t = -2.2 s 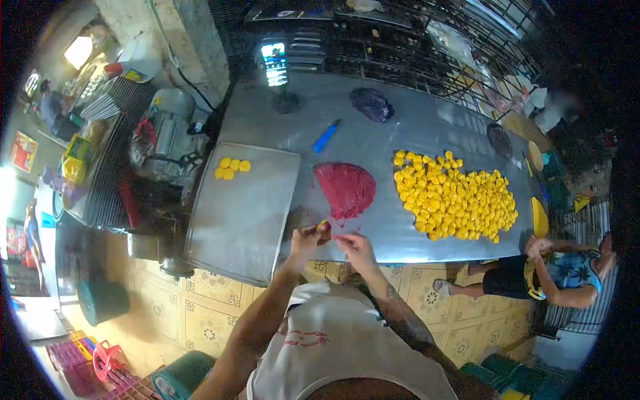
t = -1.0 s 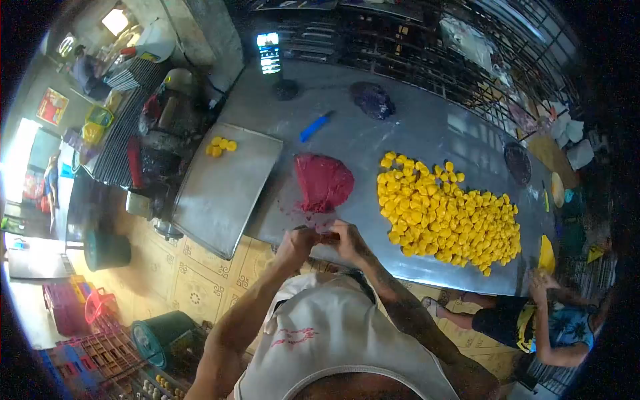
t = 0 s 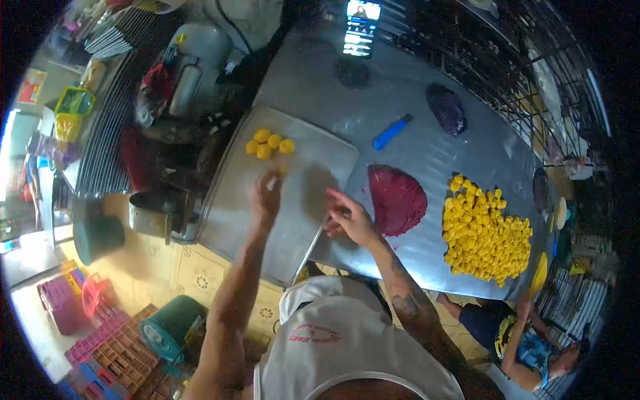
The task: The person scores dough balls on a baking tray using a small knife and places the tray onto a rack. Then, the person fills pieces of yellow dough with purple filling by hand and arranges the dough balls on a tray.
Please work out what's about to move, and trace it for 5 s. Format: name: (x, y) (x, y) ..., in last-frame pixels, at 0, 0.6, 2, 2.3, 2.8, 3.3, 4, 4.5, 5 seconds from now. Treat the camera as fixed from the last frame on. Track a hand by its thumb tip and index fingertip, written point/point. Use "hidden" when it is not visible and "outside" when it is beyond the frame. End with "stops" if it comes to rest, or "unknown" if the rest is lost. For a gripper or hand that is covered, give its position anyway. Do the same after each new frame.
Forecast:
yellow dough piece: (282, 170) (280, 156) stops
yellow dough piece: hidden hidden (346, 247) (364, 277) (380, 281) (390, 257) (399, 272) (419, 285) (405, 261)
left hand: (273, 180)/(280, 169) (282, 173)/(281, 156) (344, 250)/(343, 244) (359, 275)/(357, 271) (376, 279)/(372, 278) (387, 250)/(386, 248) (389, 265)/(391, 259) (403, 277)/(409, 272) (391, 256)/(392, 241)
right hand: (334, 212)/(331, 198) (465, 234)/(475, 222) (423, 230)/(430, 218) (425, 224)/(430, 215) (414, 240)/(414, 234) (391, 267)/(392, 258) (399, 267)/(400, 261) (419, 281)/(420, 275) (408, 251)/(408, 248)

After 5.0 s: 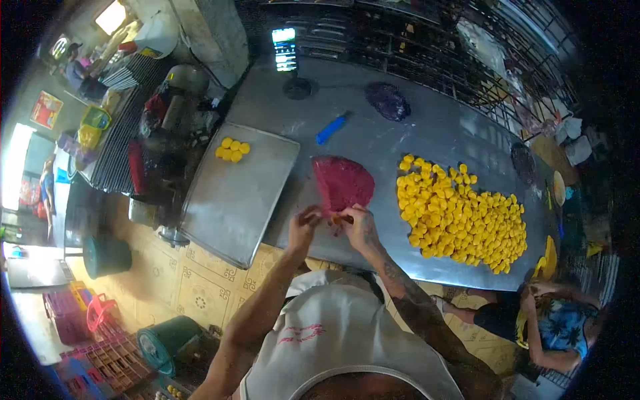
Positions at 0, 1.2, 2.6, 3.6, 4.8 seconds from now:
yellow dough piece: (331, 219) (261, 155) stops
yellow dough piece: hidden hidden (289, 229) (310, 222) hidden
left hand: (322, 220)/(322, 206) (259, 169)/(261, 154) (289, 231)/(291, 227) (313, 222)/(315, 221) (334, 243)/(338, 229)
right hand: (344, 218)/(342, 214) (371, 230)/(372, 221) (365, 207)/(369, 201) (320, 245)/(319, 231) (338, 245)/(336, 238)

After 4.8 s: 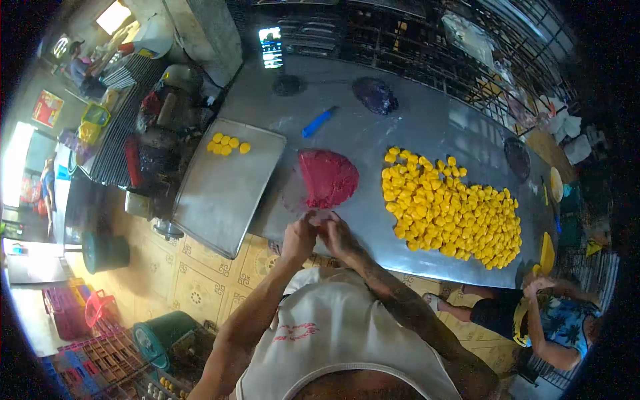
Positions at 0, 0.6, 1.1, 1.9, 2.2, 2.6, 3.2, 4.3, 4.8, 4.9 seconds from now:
yellow dough piece: hidden (263, 192) (236, 152) (239, 157) stops
yellow dough piece: hidden hidden hidden (397, 194) (311, 218) (269, 220) (301, 237) (299, 222) (326, 234) (324, 238)
left hand: (314, 232)/(318, 218) (258, 192)/(262, 189) (237, 164)/(235, 150) (307, 217)/(312, 209) (309, 218)/(312, 216) (266, 224)/(270, 220) (299, 236)/(301, 238) (292, 228)/(292, 222) (320, 237)/(323, 234) (317, 241)/(321, 238)
right hand: (317, 233)/(316, 226) (275, 195)/(274, 191) (308, 209)/(311, 195) (399, 193)/(400, 191) (345, 202)/(348, 197) (353, 192)/(357, 188) (339, 221)/(337, 217) (300, 226)/(303, 219) (330, 231)/(330, 225) (329, 238)/(327, 228)

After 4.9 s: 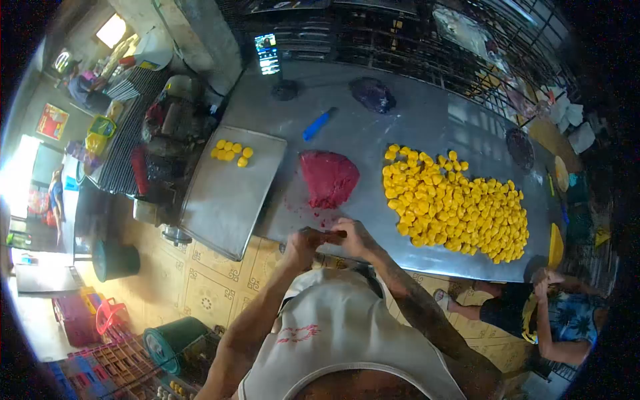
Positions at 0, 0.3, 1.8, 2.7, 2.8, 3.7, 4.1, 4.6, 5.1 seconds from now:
yellow dough piece: (326, 237) (320, 224) (256, 155) stops
yellow dough piece: hidden hidden (418, 202) (277, 221) (274, 223) (317, 215) (292, 222) (308, 226) (282, 198)
left hand: (319, 240)/(323, 236) (316, 233)/(313, 213) (276, 201)/(278, 194) (276, 223)/(280, 216) (274, 224)/(276, 218) (318, 213)/(323, 215) (289, 221)/(290, 218) (302, 223)/(303, 220) (319, 234)/(322, 224)
right hand: (331, 236)/(329, 227) (320, 223)/(317, 217) (417, 208)/(422, 195) (358, 178)/(362, 170) (357, 178)/(361, 170) (323, 222)/(323, 214) (298, 222)/(297, 216) (312, 231)/(311, 222) (321, 232)/(320, 221)

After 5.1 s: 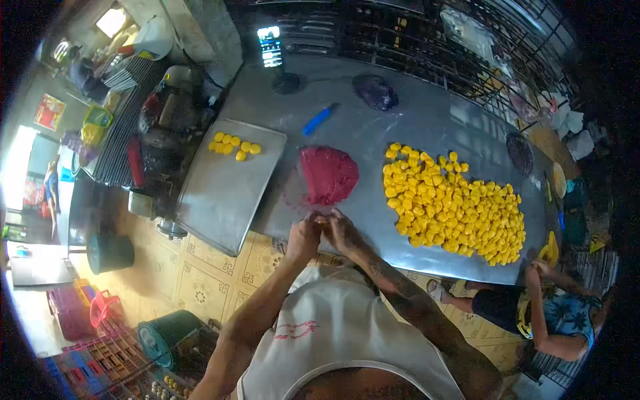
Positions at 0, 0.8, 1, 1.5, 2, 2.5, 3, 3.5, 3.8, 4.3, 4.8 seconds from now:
yellow dough piece: (281, 194) (249, 158) stops
yellow dough piece: hidden hidden hidden (399, 188) (330, 217) (275, 209) (300, 220) (311, 215) (303, 220) (316, 226) (292, 200)
left hand: (318, 231)/(322, 221) (245, 163)/(244, 158) (242, 165)/(248, 154) (256, 183)/(263, 181) (330, 214)/(332, 215) (271, 208)/(274, 208) (301, 220)/(302, 221) (306, 213)/(309, 215) (295, 219)/(296, 214) (310, 229)/(312, 228) (328, 228)/(333, 220)
right hand: (321, 230)/(320, 219) (284, 184)/(290, 171) (313, 199)/(317, 192) (399, 190)/(405, 182) (337, 221)/(341, 216) (331, 192)/(336, 182) (335, 214)/(337, 211) (325, 221)/(325, 211) (308, 222)/(309, 216) (323, 227)/(323, 217) (334, 223)/(334, 219)

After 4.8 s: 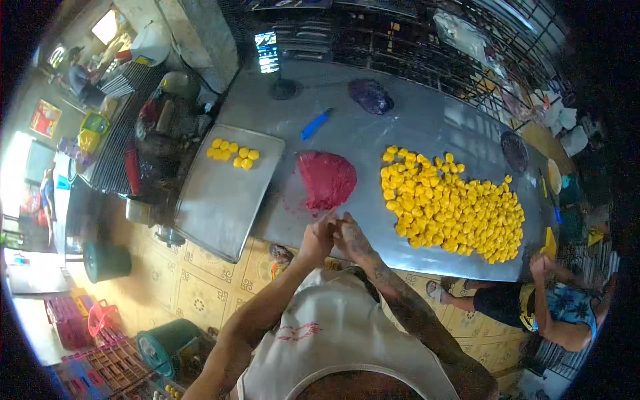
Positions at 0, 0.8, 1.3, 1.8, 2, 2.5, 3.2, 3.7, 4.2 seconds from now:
yellow dough piece: (292, 205) (257, 167) (265, 157) stops
yellow dough piece: hidden hidden hidden (369, 202) (323, 220) (281, 216) (333, 221) (324, 218) (325, 224)
left hand: (329, 232)/(334, 223) (251, 172)/(251, 166) (253, 174)/(261, 165) (317, 215)/(319, 207) (324, 224)/(324, 218) (284, 219)/(285, 220) (338, 227)/(337, 226) (317, 220)/(321, 216) (320, 220)/(323, 214)
right hand: (334, 227)/(334, 223) (279, 197)/(280, 186) (363, 222)/(366, 212) (373, 207)/(375, 202) (340, 216)/(342, 207) (343, 203)/(348, 198) (342, 235)/(338, 224) (329, 222)/(329, 213) (327, 232)/(329, 223)

